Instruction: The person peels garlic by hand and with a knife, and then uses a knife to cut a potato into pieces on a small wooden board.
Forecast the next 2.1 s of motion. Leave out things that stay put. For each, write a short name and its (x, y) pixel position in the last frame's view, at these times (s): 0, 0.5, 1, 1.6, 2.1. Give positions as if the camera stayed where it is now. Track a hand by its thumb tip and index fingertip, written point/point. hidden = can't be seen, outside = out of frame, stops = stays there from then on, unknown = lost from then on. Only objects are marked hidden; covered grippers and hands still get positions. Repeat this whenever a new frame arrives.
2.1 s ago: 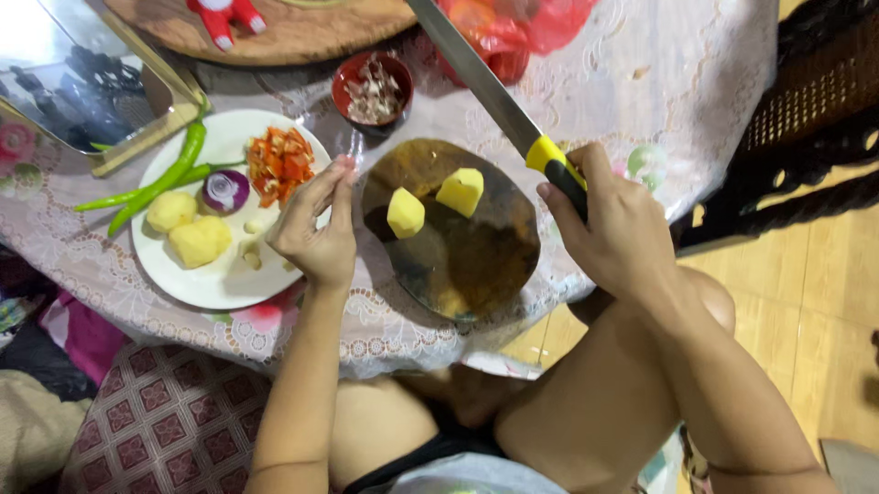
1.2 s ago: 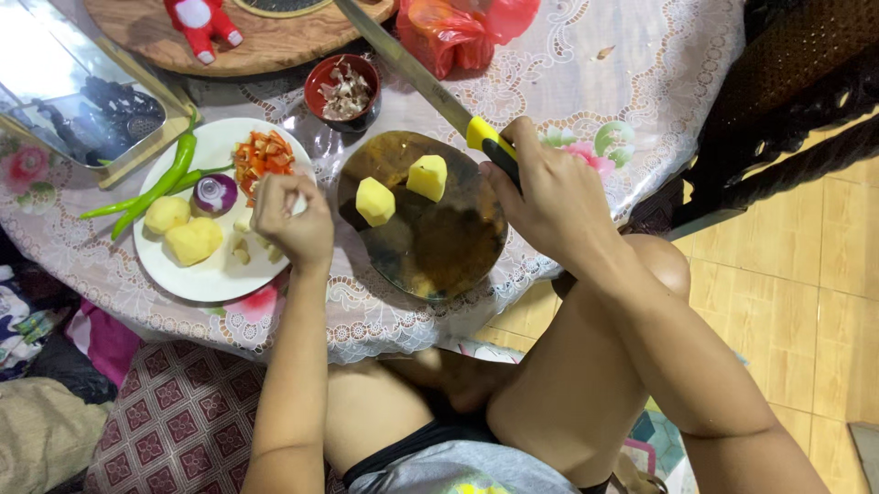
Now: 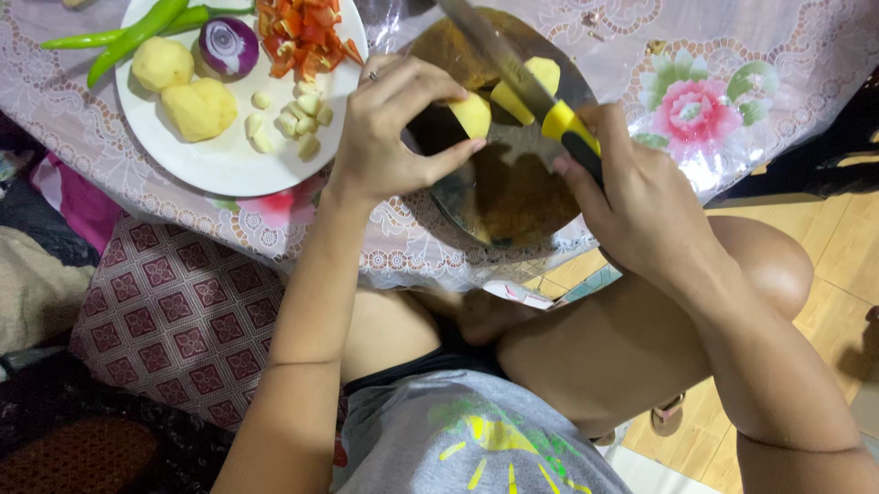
knife with yellow and black handle: (544, 107) (532, 121) (541, 120) (551, 124) (571, 135)
peeled potato piece: (471, 115) (473, 113) (472, 119) (475, 146) (474, 144)
left hand: (473, 136)/(455, 100) (482, 138)/(457, 100) (477, 145)/(454, 103) (474, 163)/(458, 127) (460, 148)/(436, 105)
right hand: (565, 162)/(590, 115) (558, 172)/(578, 126) (567, 182)/(583, 130) (576, 186)/(602, 140) (599, 198)/(626, 157)

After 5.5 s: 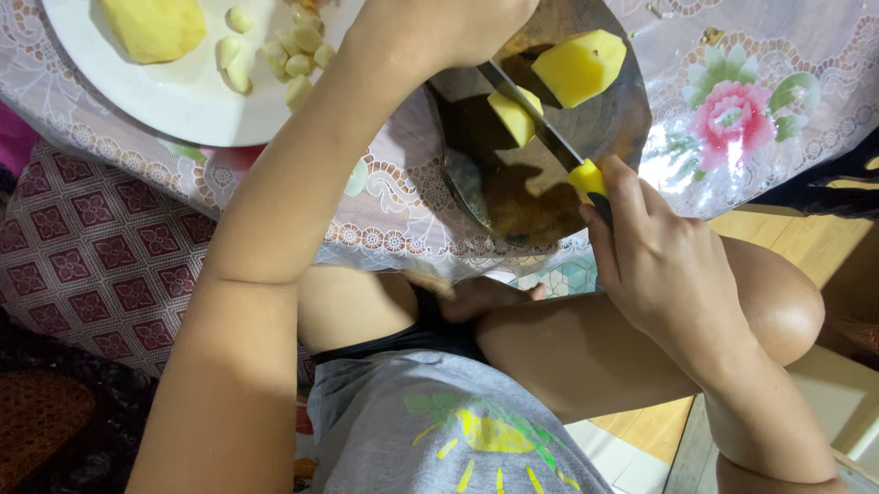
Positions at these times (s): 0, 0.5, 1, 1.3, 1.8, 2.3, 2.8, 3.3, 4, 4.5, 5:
knife with yellow and black handle: (566, 155) (552, 149) (549, 155) (551, 155) (585, 186) (784, 79) (751, 42) (862, 13) (828, 43) (851, 22) outside
peeled potato piece: (515, 115) (515, 115) (515, 115) (481, 133) (476, 118) (482, 70) stops
right hand: (590, 210)/(608, 163) (577, 203)/(593, 166) (574, 210)/(602, 198) (575, 211)/(606, 197) (610, 243)/(639, 227) (727, 143)/(775, 136) (710, 120)/(758, 111) (668, 104)/(778, 77) (600, 139)/(703, 115) (640, 101)/(735, 95) (834, 46)/outside

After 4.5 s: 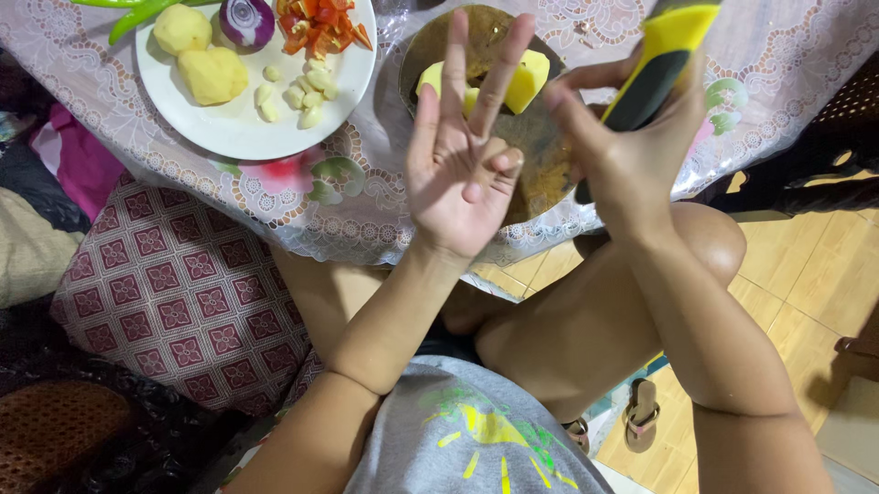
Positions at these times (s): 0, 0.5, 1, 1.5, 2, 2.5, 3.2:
knife with yellow and black handle: (684, 11) (793, 21) (787, 19) outside (799, 0) outside (748, 4)
peeled potato piece: (431, 81) (431, 81) (436, 59) (459, 45) hidden hidden (436, 46)
peeled potato piece: (471, 100) (471, 100) (468, 63) (490, 29) (503, 32) (494, 19) (481, 23)
left hand: (425, 82)/(460, 15) (503, 139)/(438, 46) (470, 95)/(451, 28) (472, 37)/outside (528, 75)/(535, 58) outside (527, 101)/(521, 45)
right hand: (556, 91)/(626, 77) (720, 42)/(764, 19) (718, 30)/(749, 15) (722, 29)/(754, 14) (718, 22)/(755, 12) (715, 21)/(753, 9) (685, 26)/(712, 1)

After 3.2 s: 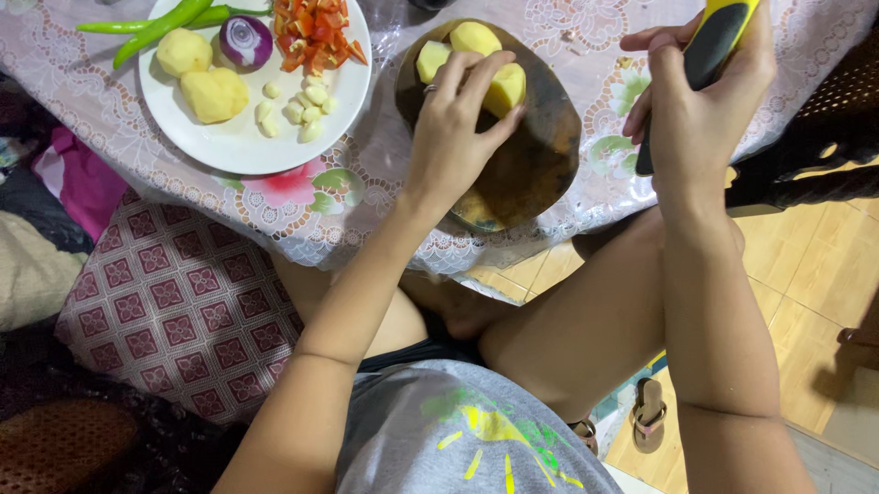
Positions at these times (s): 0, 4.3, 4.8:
knife with yellow and black handle: (725, 16) (528, 174) (526, 172)
peeled potato piece: (504, 89) (477, 152) (477, 152)
left hand: (521, 111)/(514, 58) (438, 59)/(428, 64) unknown
right hand: (667, 38)/(692, 14) (553, 203)/(586, 190) (553, 205)/(586, 192)

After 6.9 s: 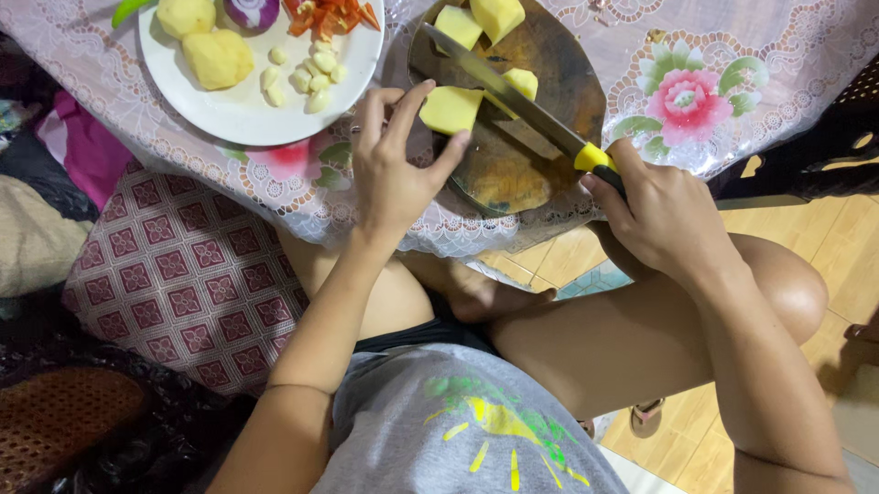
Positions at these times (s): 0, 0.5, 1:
knife with yellow and black handle: (564, 141) (618, 93) (719, 20)
peeled potato piece: (450, 110) (454, 118) (433, 108)
peeled potato piece: (518, 89) (518, 89) (581, 59)
left hand: (453, 132)/(429, 93) (488, 127)/(461, 77) (537, 80)/(549, 23)
right hand: (588, 184)/(622, 173) (626, 141)/(657, 140) (701, 78)/(715, 102)

